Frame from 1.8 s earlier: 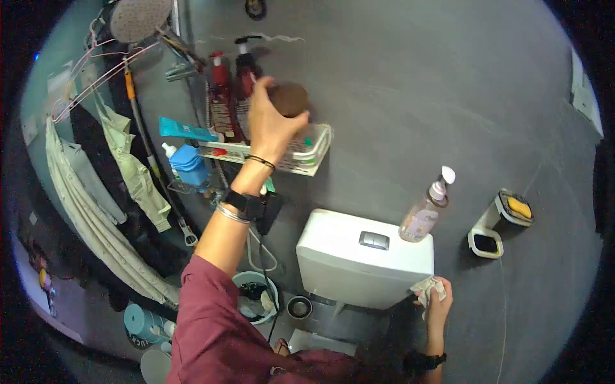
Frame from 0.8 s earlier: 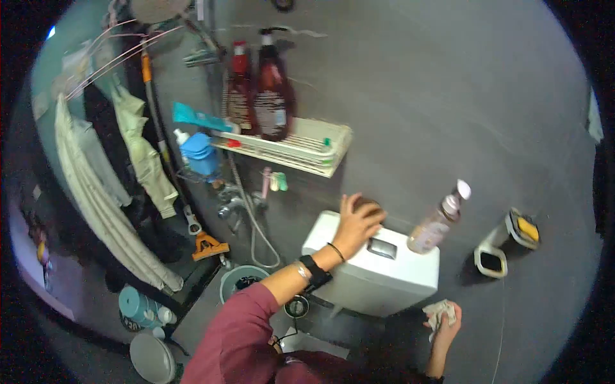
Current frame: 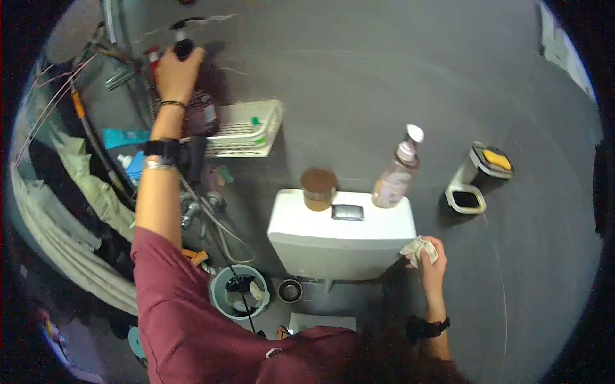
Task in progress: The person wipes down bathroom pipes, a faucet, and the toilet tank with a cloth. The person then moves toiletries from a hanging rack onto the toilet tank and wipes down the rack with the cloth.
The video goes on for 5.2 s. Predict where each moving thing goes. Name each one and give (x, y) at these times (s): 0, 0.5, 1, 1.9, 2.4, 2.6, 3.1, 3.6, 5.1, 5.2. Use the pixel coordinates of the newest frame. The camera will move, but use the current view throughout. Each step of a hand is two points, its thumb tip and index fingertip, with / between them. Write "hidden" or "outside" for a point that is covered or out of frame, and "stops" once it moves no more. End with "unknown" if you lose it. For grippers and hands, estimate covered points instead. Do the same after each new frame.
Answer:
dark amber bottle with black pump: (197, 96) (399, 171) (406, 179) (396, 194) stops
red pump bottle: (154, 67) (154, 67) (154, 67) (168, 92) (178, 64) (205, 83) (284, 195) (289, 169) stops
teal tube: (126, 138) (126, 138) (126, 138) (126, 138) (126, 138) (126, 138) (126, 138) (126, 138) (366, 163) (368, 172)
off-white cloth: (418, 251) (441, 259) (446, 267) (423, 248) (429, 260) (426, 259) (424, 262) (422, 263) (437, 258) (440, 264)
left hand: (203, 45)/(184, 47) (424, 124)/(403, 120) (422, 174)/(403, 148) (180, 90)/(146, 87) (196, 47)/(154, 49) (211, 44)/(181, 27) (301, 207)/(282, 165) (297, 193)/(275, 167) (367, 154)/(361, 138) (368, 162)/(367, 151)
right hand: (422, 247)/(423, 237) (447, 257)/(447, 247) (452, 262)/(455, 251) (430, 242)/(431, 229) (435, 254)/(436, 243) (432, 253)/(432, 242) (429, 256)/(429, 247) (427, 257)/(429, 246) (444, 252)/(444, 244) (447, 257)/(448, 249)

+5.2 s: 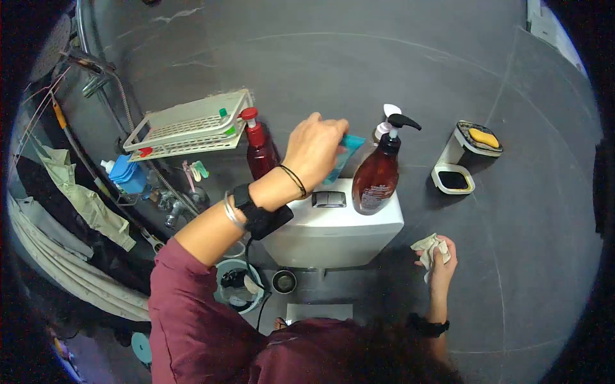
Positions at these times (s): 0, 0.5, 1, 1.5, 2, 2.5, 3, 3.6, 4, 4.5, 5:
small red cap: (145, 152) (145, 152) (145, 152) (148, 152) (205, 93) (211, 113) hidden hidden hidden hidden (293, 164)
small green-capped bottle: (226, 119) (226, 119) (226, 119) (226, 119) (226, 119) (222, 114) (299, 172) (318, 182) (327, 186) (319, 185) (319, 185)
off-white cloth: (430, 251) (434, 252) (422, 244) (420, 252) (413, 254) (414, 250) (419, 255) (427, 257) (426, 255) (424, 251) (347, 216)
left hand: (341, 146)/(339, 134) (329, 152)/(336, 124) (147, 131)/(143, 120) (150, 149)/(151, 143) (208, 100)/(210, 90) (227, 118)/(225, 114) (301, 171)/(293, 163) (322, 176)/(319, 174) (319, 175)/(321, 168) (293, 173)/(296, 156) (176, 231)/(174, 221)
right hand: (437, 243)/(437, 234) (441, 244)/(442, 233) (426, 235)/(428, 224) (426, 245)/(429, 233) (420, 247)/(422, 235) (419, 246)/(421, 234) (425, 248)/(426, 238) (434, 251)/(434, 241) (432, 247)/(432, 238) (430, 244)/(429, 233) (341, 223)/(343, 201)

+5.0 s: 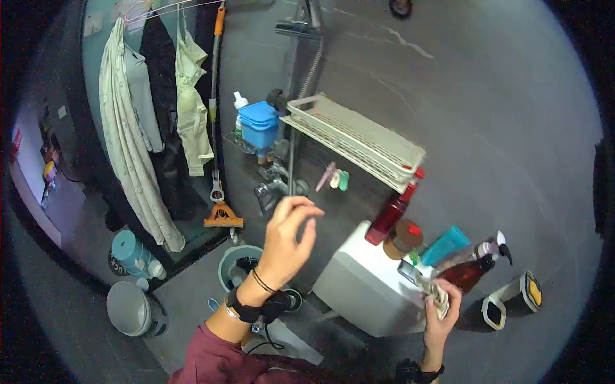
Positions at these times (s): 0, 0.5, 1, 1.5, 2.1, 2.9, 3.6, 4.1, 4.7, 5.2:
off-white cloth: (435, 296) (354, 170) (381, 181) (377, 179) (337, 158) (371, 179) (384, 185) (386, 186) (386, 186) (279, 123)
left hand: (313, 221)/(318, 212) (289, 107)/(297, 99) (306, 104)/(307, 104) (329, 133)/(338, 128) (332, 133)/(334, 130) (394, 124)/(400, 125) (323, 98)/(329, 97) (324, 95)/(328, 95) (322, 95)/(328, 93) (273, 90)/(280, 90)
right hand: (429, 298)/(440, 284) (351, 176)/(360, 163) (379, 190)/(390, 172) (380, 184)/(387, 172) (336, 165)/(345, 150) (377, 187)/(382, 174) (387, 192)/(391, 177) (389, 188)/(391, 176) (390, 191)/(391, 177) (285, 129)/(288, 113)

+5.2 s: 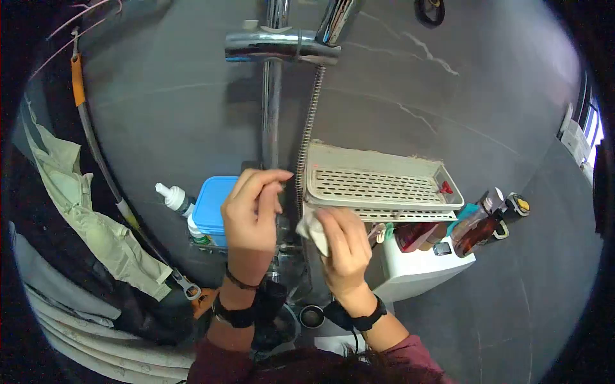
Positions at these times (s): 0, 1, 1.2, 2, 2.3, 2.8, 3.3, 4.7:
off-white cloth: (313, 228) (355, 259) (343, 244) (342, 227) (308, 229) (313, 223) (337, 222) (315, 222)
left hand: (275, 184)/(288, 177) (339, 273)/(330, 264) (299, 241)/(299, 240) (284, 198)/(301, 181) (294, 192)/(312, 179) (296, 195)/(307, 177) (294, 193)/(312, 181) (298, 193)/(307, 172)
right hand: (324, 230)/(325, 209) (345, 258)/(366, 240) (338, 257)/(343, 246) (350, 233)/(355, 210) (313, 237)/(308, 215) (327, 238)/(320, 212) (351, 239)/(349, 214) (324, 238)/(321, 214)

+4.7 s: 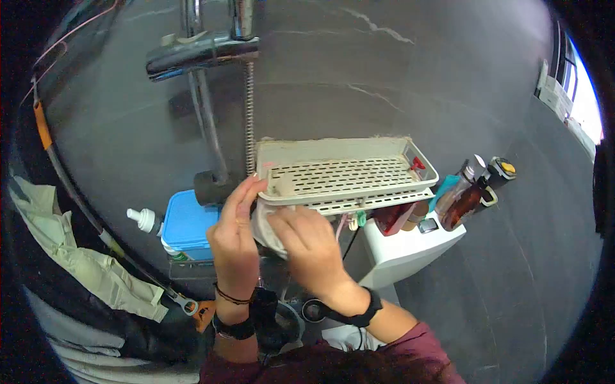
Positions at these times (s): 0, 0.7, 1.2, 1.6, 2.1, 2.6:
off-white cloth: (272, 225) (343, 212) (327, 214) (428, 190) (442, 201) (462, 330)
left hand: (243, 199)/(251, 176) (246, 198)/(253, 178) (251, 206)/(255, 179) (253, 205)/(253, 180) (271, 238)/(274, 204) (438, 324)/(439, 325)
right hand: (285, 239)/(276, 215) (362, 226)/(357, 209) (315, 240)/(323, 221) (414, 199)/(423, 187) (436, 209)/(443, 197) (471, 330)/(482, 319)

